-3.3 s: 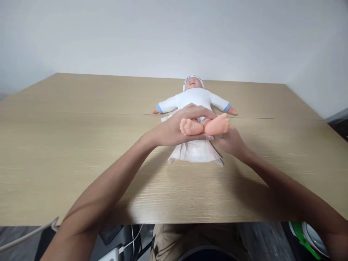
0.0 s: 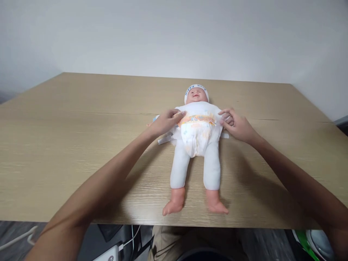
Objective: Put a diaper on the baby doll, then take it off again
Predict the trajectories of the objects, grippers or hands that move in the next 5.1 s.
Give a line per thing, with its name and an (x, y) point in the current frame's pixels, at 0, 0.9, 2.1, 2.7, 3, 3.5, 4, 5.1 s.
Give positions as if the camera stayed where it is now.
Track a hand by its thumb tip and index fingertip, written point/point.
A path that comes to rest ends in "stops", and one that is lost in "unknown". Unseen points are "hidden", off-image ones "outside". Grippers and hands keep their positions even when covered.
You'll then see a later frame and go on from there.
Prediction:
left hand: (187, 112)/(178, 122) (211, 128)/(211, 122) (211, 130)/(210, 118) (171, 131)/(166, 128) (170, 137)/(162, 139) (165, 125)/(161, 135) (185, 116)/(181, 127) (188, 160)/(189, 159)
right hand: (219, 122)/(218, 118) (219, 138)/(231, 144) (215, 140)/(208, 124) (196, 122)/(192, 112) (178, 121)/(174, 116) (177, 131)/(181, 138) (187, 116)/(191, 124) (199, 144)/(196, 145)

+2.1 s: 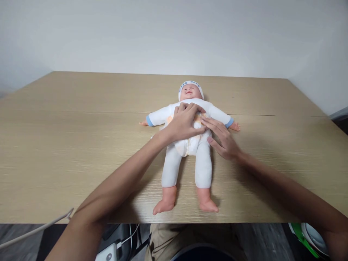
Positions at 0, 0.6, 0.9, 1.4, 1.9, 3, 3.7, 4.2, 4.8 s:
left hand: (204, 128)/(203, 115) (163, 130)/(159, 126) (163, 136)/(155, 138) (157, 124)/(153, 135) (176, 114)/(172, 125) (178, 159)/(180, 158) (185, 151)/(175, 156) (184, 151)/(175, 154) (182, 154)/(175, 146)
right hand: (207, 138)/(199, 122) (187, 120)/(183, 110) (170, 119)/(166, 114) (169, 130)/(173, 137) (178, 114)/(182, 122) (189, 143)/(186, 144) (196, 152)/(196, 153) (194, 156)/(197, 149) (198, 151)/(200, 151)

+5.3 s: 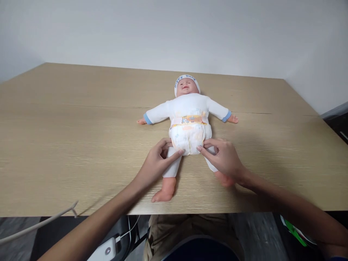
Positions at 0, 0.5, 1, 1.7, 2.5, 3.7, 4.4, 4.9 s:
baby doll in white outfit: (189, 120) (189, 120) (189, 120) (189, 120) (189, 120) (196, 130) outside outside
white diaper with orange print: (190, 135) (189, 133) (189, 134) (188, 133) (188, 133) (201, 144) outside outside
left hand: (185, 150)/(179, 146) (183, 141)/(184, 139) (184, 146)/(181, 148) (179, 140)/(175, 144) (184, 119)/(181, 117) unknown
right hand: (198, 148)/(202, 151) (196, 147)/(202, 153) (194, 148)/(193, 146) (198, 147)/(203, 148) (201, 121)/(201, 117) (216, 115)/(211, 113) (220, 235)/(215, 229) (232, 229)/(224, 224)

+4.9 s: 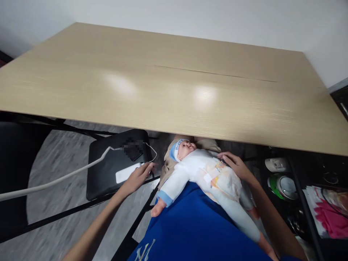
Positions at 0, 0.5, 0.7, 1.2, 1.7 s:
left hand: (158, 164)/(159, 170) (129, 153)/(126, 153) (126, 153)/(122, 149) (129, 154)/(125, 149) (129, 155)/(126, 150)

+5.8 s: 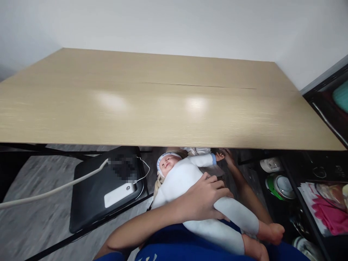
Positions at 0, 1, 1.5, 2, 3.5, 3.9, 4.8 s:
baby doll in white outfit: (196, 194) (192, 205) (198, 157) (193, 129) (186, 78) (188, 75) (188, 75)
white diaper with orange print: (199, 152) hidden hidden hidden hidden hidden (200, 164)
left hand: (233, 219)/(232, 199) (162, 211)/(160, 197) (165, 154)/(166, 139) (171, 119)/(166, 116) (164, 79)/(161, 73) (159, 82)/(155, 72) (204, 158)/(202, 163)
right hand: (217, 146)/(216, 146) (198, 169)/(194, 163) (219, 137)/(222, 135) (217, 123)/(220, 120) (211, 84)/(212, 75) (213, 87)/(217, 75) (204, 158)/(205, 162)

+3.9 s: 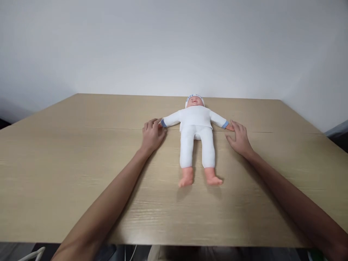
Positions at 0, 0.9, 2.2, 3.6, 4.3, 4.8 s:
baby doll in white outfit: (196, 126) (196, 126) (196, 126) (197, 121) (198, 114) (194, 116)
white diaper with orange print: hidden (221, 260) (207, 248) (205, 212) (199, 155) (197, 155)
left hand: (166, 129)/(162, 119) (227, 255)/outside outside/(188, 250) (210, 149)/(219, 139) (207, 133)/(210, 119) (210, 141)/(213, 126)
right hand: (226, 133)/(229, 119) (228, 256)/(227, 249) (193, 233)/(196, 197) (186, 184)/(185, 164) (185, 133)/(187, 129) (208, 140)/(214, 128)

